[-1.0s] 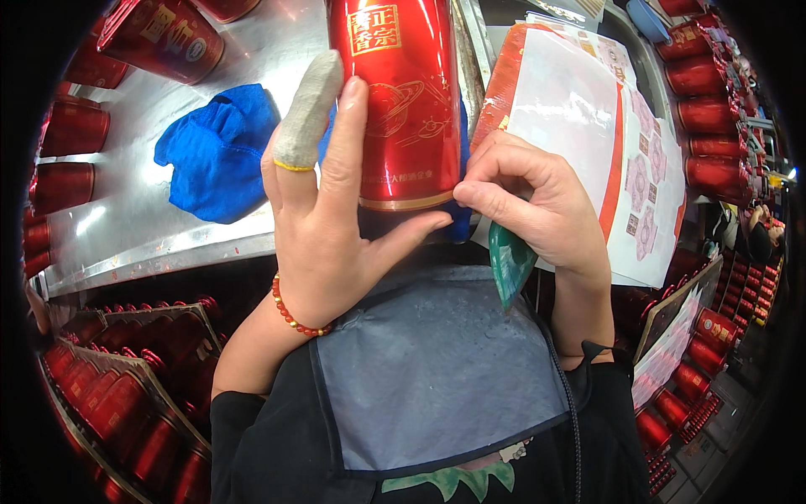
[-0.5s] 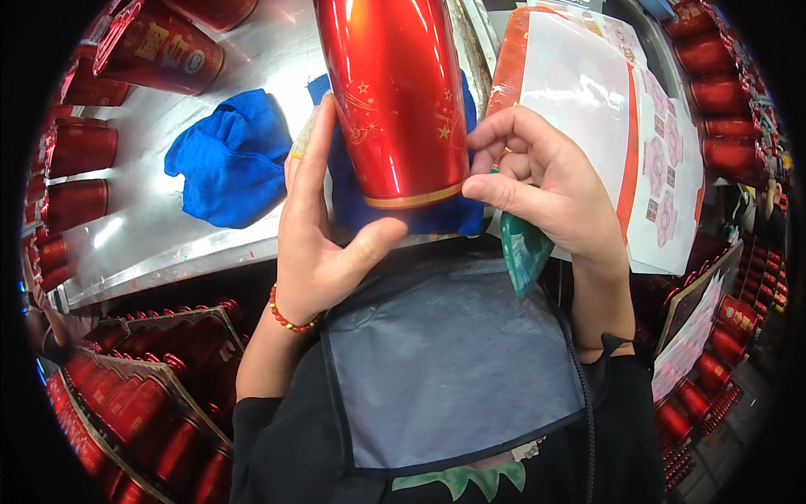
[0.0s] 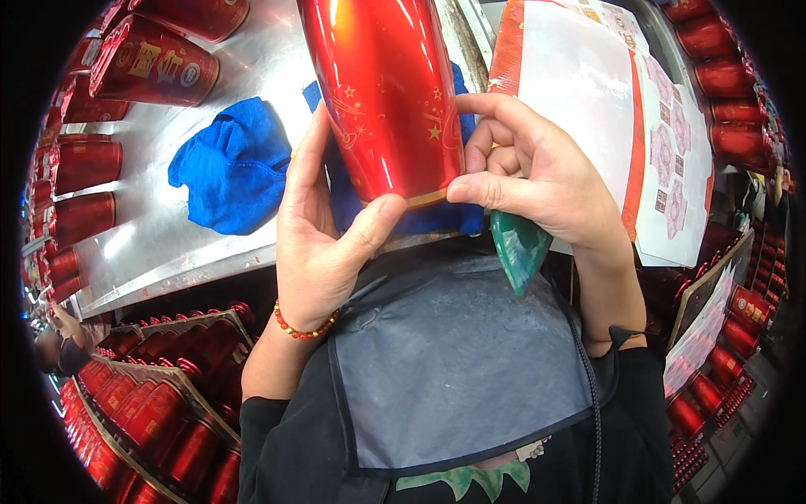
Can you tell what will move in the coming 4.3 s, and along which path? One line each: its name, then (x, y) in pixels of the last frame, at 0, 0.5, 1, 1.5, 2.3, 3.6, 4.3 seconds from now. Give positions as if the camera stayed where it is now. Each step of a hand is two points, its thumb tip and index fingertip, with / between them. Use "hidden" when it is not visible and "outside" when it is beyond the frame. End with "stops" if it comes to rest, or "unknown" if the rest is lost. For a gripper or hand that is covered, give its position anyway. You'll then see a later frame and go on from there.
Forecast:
left hand: (400, 200)/(329, 108) (401, 200)/(331, 108) (406, 200)/(328, 107) (379, 247)/(338, 195) (387, 188)/(306, 94) (402, 197)/(306, 84) (405, 196)/(307, 85)

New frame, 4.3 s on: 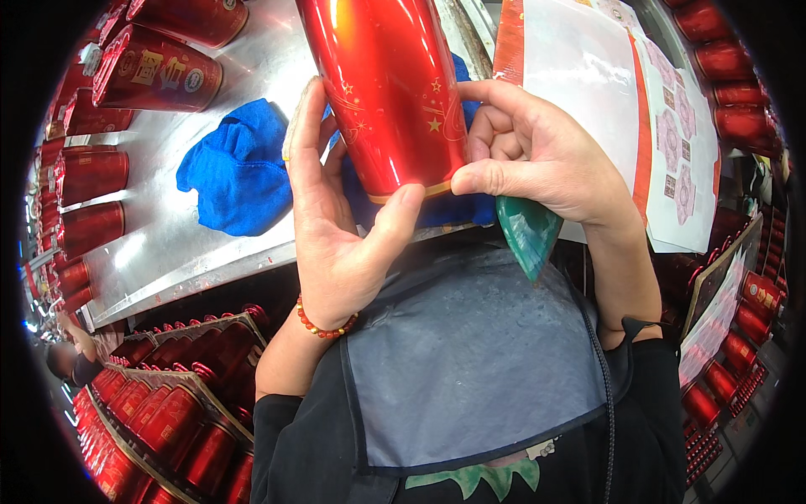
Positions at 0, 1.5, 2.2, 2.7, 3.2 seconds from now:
green plastic scraper: hidden (552, 209) (471, 75) (465, 80) (448, 91)
left hand: (416, 189)/(313, 84) (404, 227)/(430, 224) (395, 232)/(421, 216) (392, 229)/(415, 210) (386, 234)/(405, 215)

